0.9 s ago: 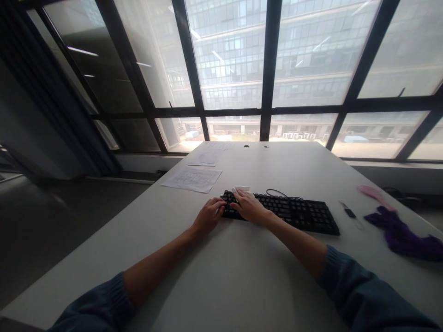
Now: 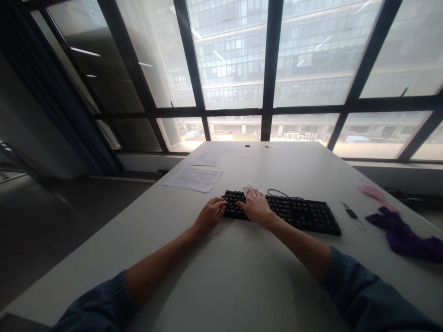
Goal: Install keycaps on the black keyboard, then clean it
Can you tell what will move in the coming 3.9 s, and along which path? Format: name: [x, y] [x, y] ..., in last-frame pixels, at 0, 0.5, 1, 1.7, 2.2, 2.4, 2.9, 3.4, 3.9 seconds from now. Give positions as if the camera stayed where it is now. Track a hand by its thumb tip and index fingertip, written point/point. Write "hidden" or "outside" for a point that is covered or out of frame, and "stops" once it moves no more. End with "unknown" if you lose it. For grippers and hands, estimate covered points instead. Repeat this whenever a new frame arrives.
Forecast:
white cleaning wipe: [250, 192] [243, 191] [231, 200] [238, 207] [249, 202] [246, 203] [248, 201] [252, 199] [254, 198]
left hand: [225, 207]/[229, 205] [225, 207]/[229, 205] [222, 205]/[227, 197] [231, 213]/[228, 214] [230, 214]/[234, 210] [229, 213]/[233, 209] [227, 209]/[230, 204] stops
right hand: [237, 201]/[248, 191] [233, 205]/[241, 193] [225, 218]/[220, 210] [233, 232]/[228, 218] [241, 218]/[245, 204] [241, 223]/[242, 206] [241, 222]/[244, 205] [243, 217]/[247, 202] [245, 210]/[249, 198]

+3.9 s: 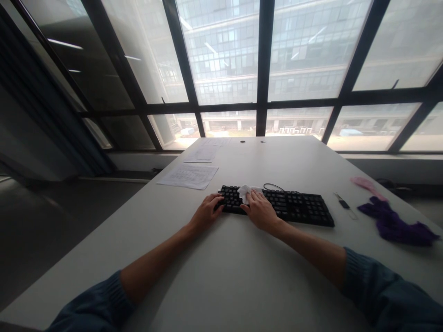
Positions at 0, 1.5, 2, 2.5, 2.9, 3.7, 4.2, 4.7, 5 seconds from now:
white cleaning wipe: [249, 194] [241, 195] [237, 198] [247, 192] [247, 193] [238, 199] [254, 196] [241, 203] [251, 204]
left hand: [222, 206]/[225, 199] [221, 205]/[224, 203] [221, 205]/[224, 199] [221, 205]/[224, 199] [221, 205]/[225, 199] [221, 205]/[225, 199] [221, 205]/[225, 199] [231, 218]/[240, 209] [245, 221]/[252, 210]
right hand: [241, 206]/[245, 194] [238, 208]/[237, 197] [235, 213]/[233, 201] [242, 202]/[246, 192] [242, 202]/[246, 192] [235, 215]/[233, 203] [250, 211]/[251, 197] [241, 230]/[234, 209] [253, 228]/[244, 210]

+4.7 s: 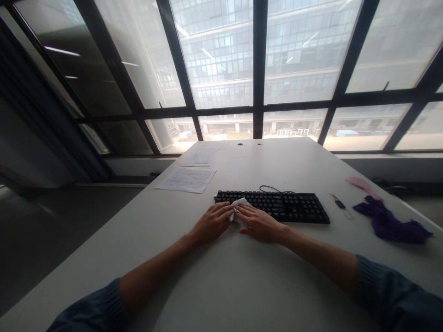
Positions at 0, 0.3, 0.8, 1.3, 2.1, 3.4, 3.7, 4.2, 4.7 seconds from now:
white cleaning wipe: [239, 206] [249, 206] [253, 204] [258, 206] [249, 199] [252, 198] [248, 204] [265, 196] [254, 204]
left hand: [229, 221]/[237, 211] [243, 223]/[250, 213] [247, 215]/[252, 206] [248, 217]/[254, 207] [249, 218]/[253, 217] [247, 216]/[251, 216] [243, 211]/[248, 205] stops
right hand: [239, 232]/[232, 212] [251, 230]/[242, 212] [251, 230]/[243, 213] [261, 226]/[252, 210] [251, 214]/[243, 203] [253, 211]/[248, 200] [250, 222]/[241, 210] [265, 205]/[262, 195] [255, 222]/[249, 203]

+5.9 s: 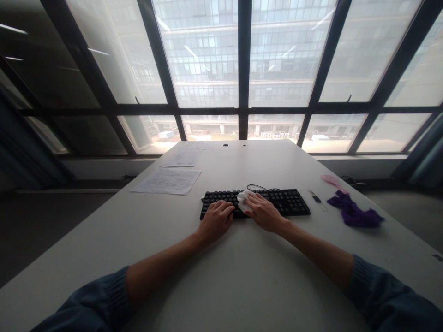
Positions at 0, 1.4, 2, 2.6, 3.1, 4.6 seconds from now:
right hand: [245, 211]/[242, 199] [241, 223]/[234, 206] [246, 207]/[247, 198] [243, 213]/[242, 200] [239, 220]/[236, 203] [245, 212]/[246, 199]

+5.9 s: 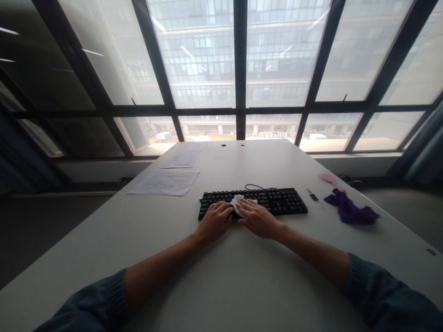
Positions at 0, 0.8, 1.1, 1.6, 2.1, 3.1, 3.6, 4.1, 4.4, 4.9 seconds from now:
white cleaning wipe: [239, 203] [255, 198] [244, 205] [248, 203] [255, 198] [262, 192] [254, 197] [251, 203] [260, 204] [279, 201]
left hand: [232, 215]/[237, 211] [231, 215]/[237, 212] [234, 220]/[243, 209] [245, 227]/[249, 206] [260, 226]/[256, 200] [265, 203]/[264, 189] [264, 215]/[259, 197] [257, 223]/[251, 204] [269, 230]/[261, 205] [288, 223]/[284, 203]
right hand: [239, 221]/[234, 205] [256, 215]/[254, 199] [250, 232]/[242, 209] [250, 223]/[244, 204] [252, 218]/[251, 199] [259, 201]/[259, 189] [253, 217]/[251, 197] [248, 234]/[243, 206] [258, 232]/[252, 206] [280, 223]/[277, 203]

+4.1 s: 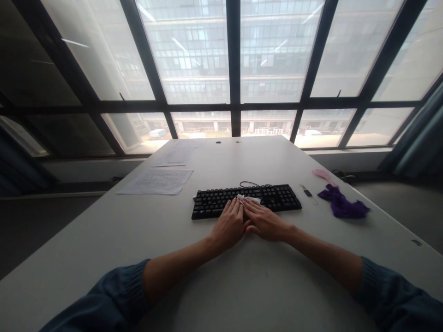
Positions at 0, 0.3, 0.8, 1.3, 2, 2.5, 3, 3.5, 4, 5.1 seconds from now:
white cleaning wipe: [246, 201] [254, 201] [274, 198] [268, 185] [283, 191] [284, 193] [289, 193] [290, 196] [284, 191] [283, 190]
left hand: [252, 221]/[245, 202] [264, 227]/[256, 202] [283, 220]/[279, 200] [273, 201]/[270, 185] [290, 205]/[285, 192] [291, 208]/[284, 193] [298, 215]/[292, 199] [296, 212]/[296, 204] [293, 210]/[287, 194] [291, 210]/[284, 194]
right hand: [243, 232]/[238, 204] [253, 230]/[247, 204] [275, 220]/[272, 200] [268, 203]/[267, 185] [283, 206]/[280, 193] [285, 205]/[284, 192] [289, 202]/[286, 199] [291, 203]/[285, 203] [287, 206]/[283, 193] [286, 205]/[283, 193]

